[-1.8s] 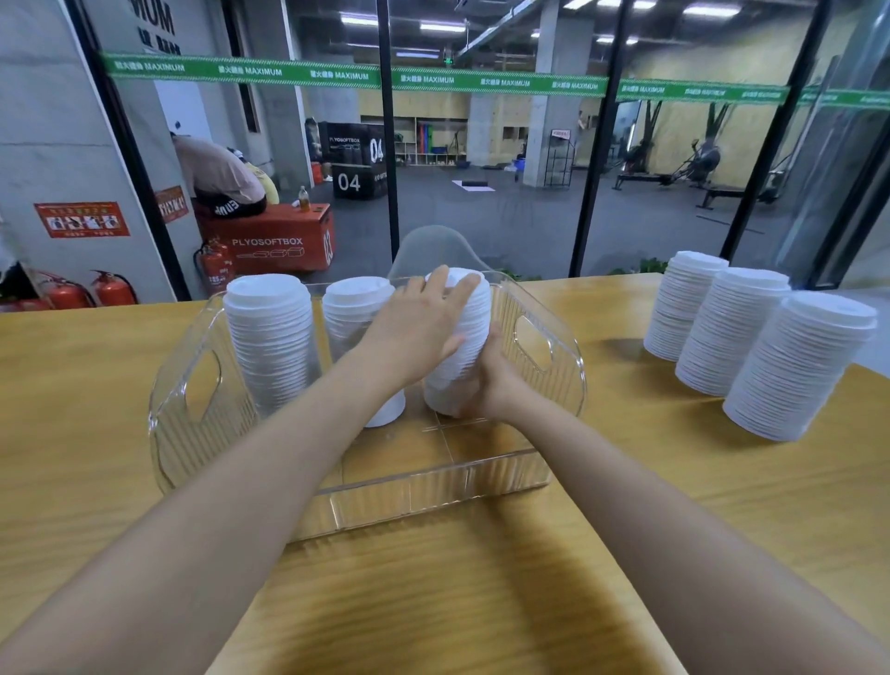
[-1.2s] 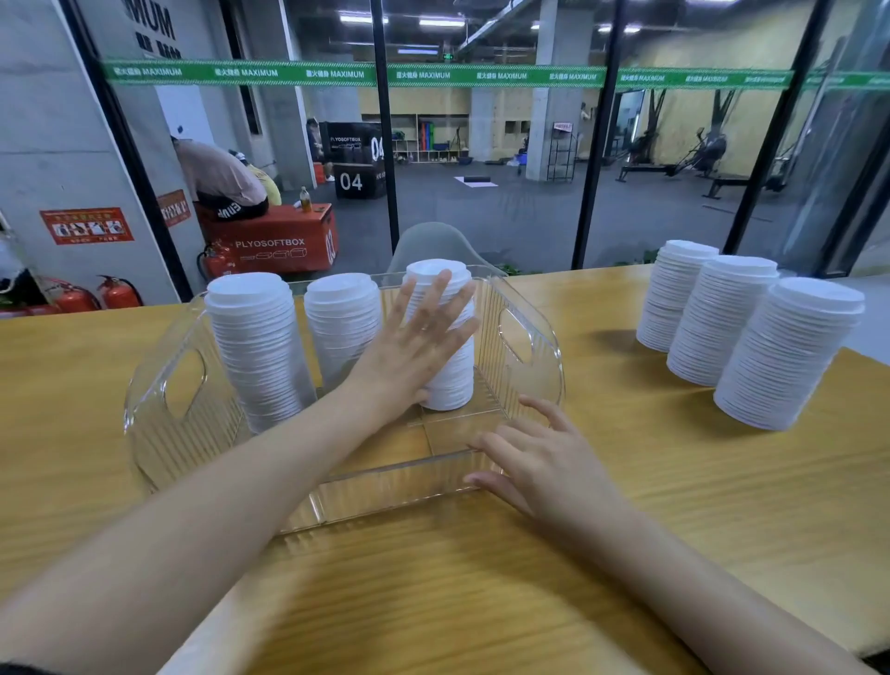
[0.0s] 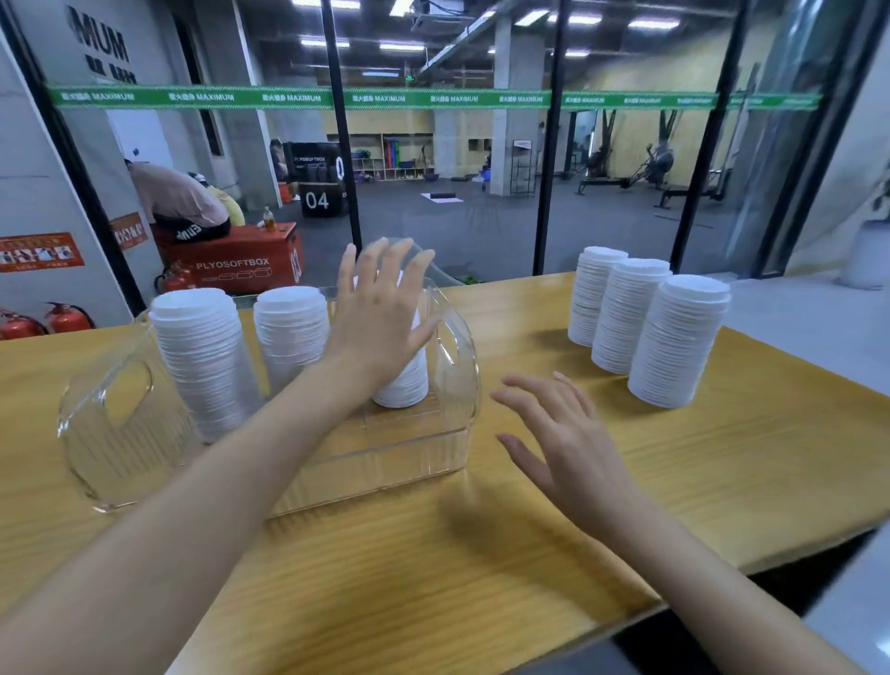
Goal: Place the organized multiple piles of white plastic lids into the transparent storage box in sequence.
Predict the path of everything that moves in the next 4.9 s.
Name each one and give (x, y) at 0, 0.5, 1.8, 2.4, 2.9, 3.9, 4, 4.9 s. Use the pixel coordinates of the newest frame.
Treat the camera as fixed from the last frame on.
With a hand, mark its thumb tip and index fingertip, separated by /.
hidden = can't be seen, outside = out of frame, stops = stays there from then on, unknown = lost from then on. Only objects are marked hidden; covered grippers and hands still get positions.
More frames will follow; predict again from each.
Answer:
stack of white plastic lids: (677, 341) (677, 341) (604, 295) (333, 258) (206, 377) (221, 417) (224, 418) (197, 408)
left hand: (429, 317)/(417, 257) (686, 315)/(682, 262) (620, 268)/(626, 207) (328, 212)/(338, 131) (169, 351)/(197, 284) (253, 423)/(196, 333) (252, 429)/(203, 337) (353, 395)/(335, 332)
right hand: (503, 430)/(497, 392) (686, 404)/(743, 351) (568, 378)/(621, 271) (306, 363)/(374, 225) (178, 472)/(238, 339) (287, 468)/(322, 468) (293, 471)/(327, 462) (415, 456)/(421, 431)

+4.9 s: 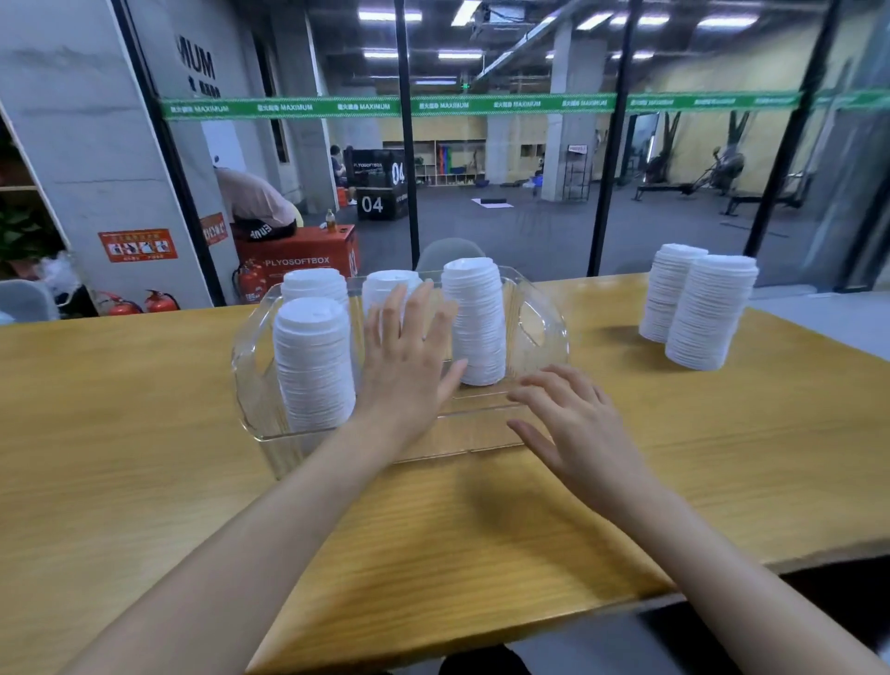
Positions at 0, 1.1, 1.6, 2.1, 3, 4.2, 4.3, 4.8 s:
stack of white plastic lids: (709, 312) (708, 314) (708, 312) (714, 330) (698, 322) (409, 335) (405, 341) (405, 368)
left hand: (456, 362)/(444, 306) (655, 356)/(643, 329) (652, 358)/(641, 334) (685, 333)/(673, 314) (744, 256)/(744, 229) (409, 284)/(413, 247) (407, 295)/(409, 255) (414, 344)/(411, 281)
right hand: (514, 417)/(515, 398) (691, 360)/(762, 320) (669, 356)/(760, 304) (680, 372)/(770, 310) (669, 398)/(749, 292) (396, 406)/(425, 298) (399, 405)/(423, 308) (416, 407)/(421, 343)

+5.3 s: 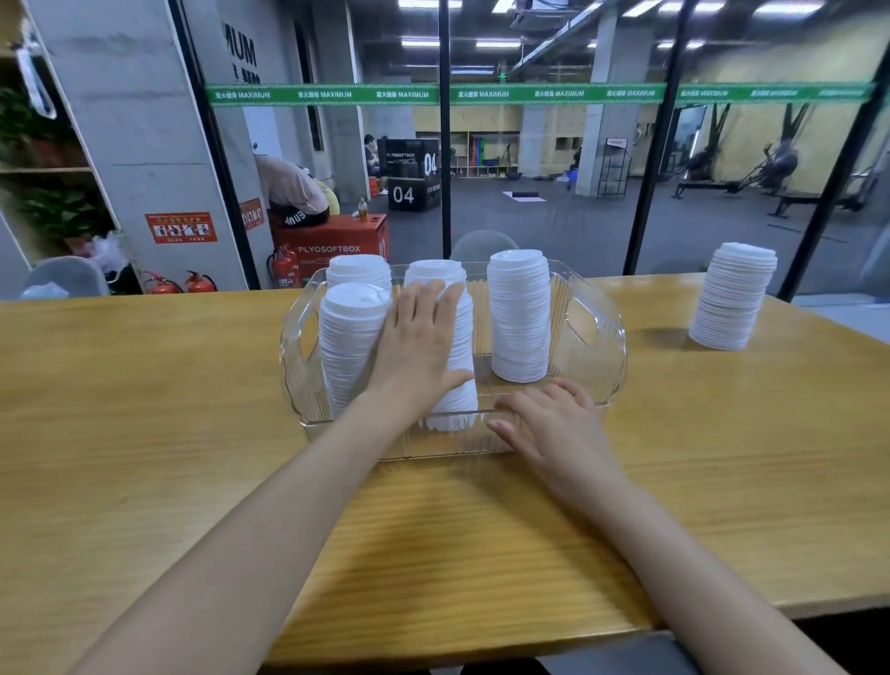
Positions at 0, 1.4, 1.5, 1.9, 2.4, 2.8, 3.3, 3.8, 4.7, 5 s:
stack of white plastic lids: (731, 296) (731, 296) (731, 296) (731, 296) (731, 296) (739, 293) (734, 290) (735, 292) (806, 355) (801, 359)
left hand: (473, 370)/(455, 282) (687, 348)/(687, 315) (726, 355)/(726, 322) (754, 342)/(737, 329) (690, 337)/(684, 321) (682, 333)/(673, 319) (684, 332)/(677, 319) (683, 333)/(674, 320) (822, 310)/(804, 301) (812, 329)/(802, 305)
right hand: (491, 416)/(503, 414) (693, 403)/(690, 381) (721, 413)/(723, 385) (762, 407)/(763, 378) (738, 362)/(800, 329) (695, 343)/(778, 299) (695, 337)/(775, 285) (699, 339)/(774, 288) (742, 422)/(820, 343) (741, 425)/(791, 350)

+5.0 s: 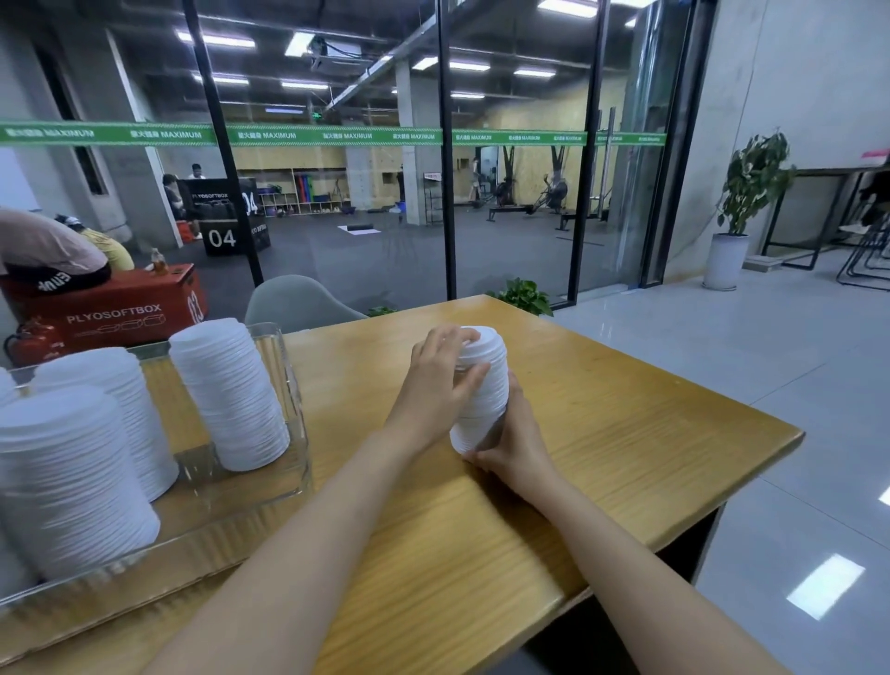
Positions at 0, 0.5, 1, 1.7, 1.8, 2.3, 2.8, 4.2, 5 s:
stack of white plastic lids: (480, 391) (434, 350) (157, 372) (211, 428) (220, 431) (224, 453) stops
left hand: (483, 361)/(477, 339) (427, 293)/(425, 258) (106, 297)/(107, 234) (198, 401)/(185, 342) (202, 401)/(185, 347) (234, 437)/(212, 373) (246, 457)/(214, 370) (237, 492)/(196, 396) (243, 434)/(173, 355)
right hand: (462, 459)/(488, 377) (415, 437)/(478, 315) (157, 491)/(232, 325) (191, 504)/(247, 418) (219, 483)/(259, 417) (238, 524)/(223, 494) (290, 540)/(259, 496) (203, 444)/(208, 368) (214, 430)/(238, 364)

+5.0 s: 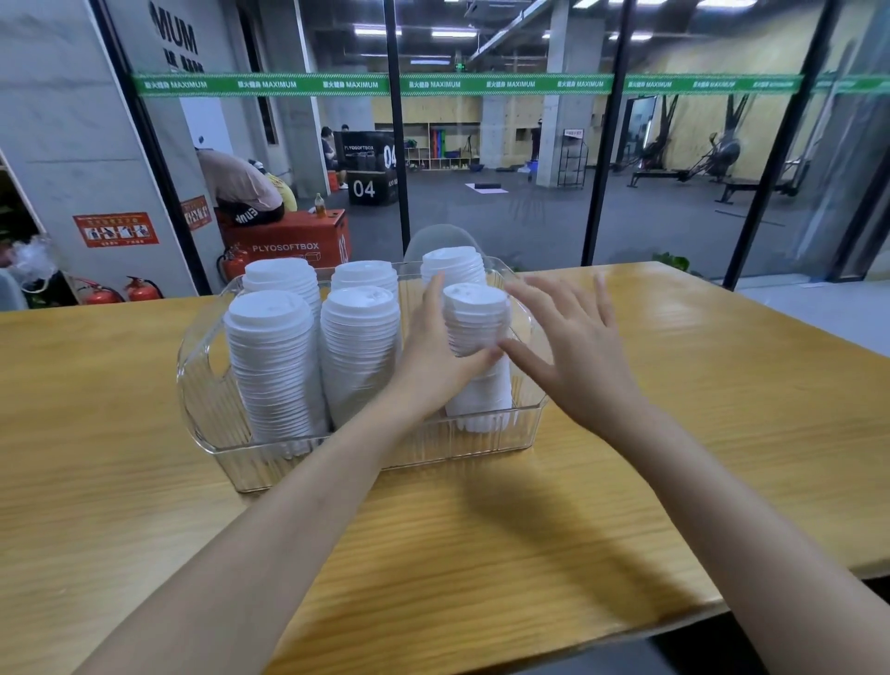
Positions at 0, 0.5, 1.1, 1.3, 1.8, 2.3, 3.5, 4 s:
left hand: (506, 346)/(447, 270) (502, 326)/(470, 275) (490, 275)/(452, 255) (460, 257)/(440, 260) (439, 265)/(431, 250) (373, 320)/(362, 283) (341, 388)/(335, 303) (364, 379)/(357, 298)
right hand: (499, 335)/(509, 283) (516, 384)/(521, 355) (535, 362)/(540, 322) (536, 269)/(518, 253) (486, 239)/(464, 247) (467, 329)/(467, 284) (351, 387)/(384, 278) (381, 382)/(380, 293)

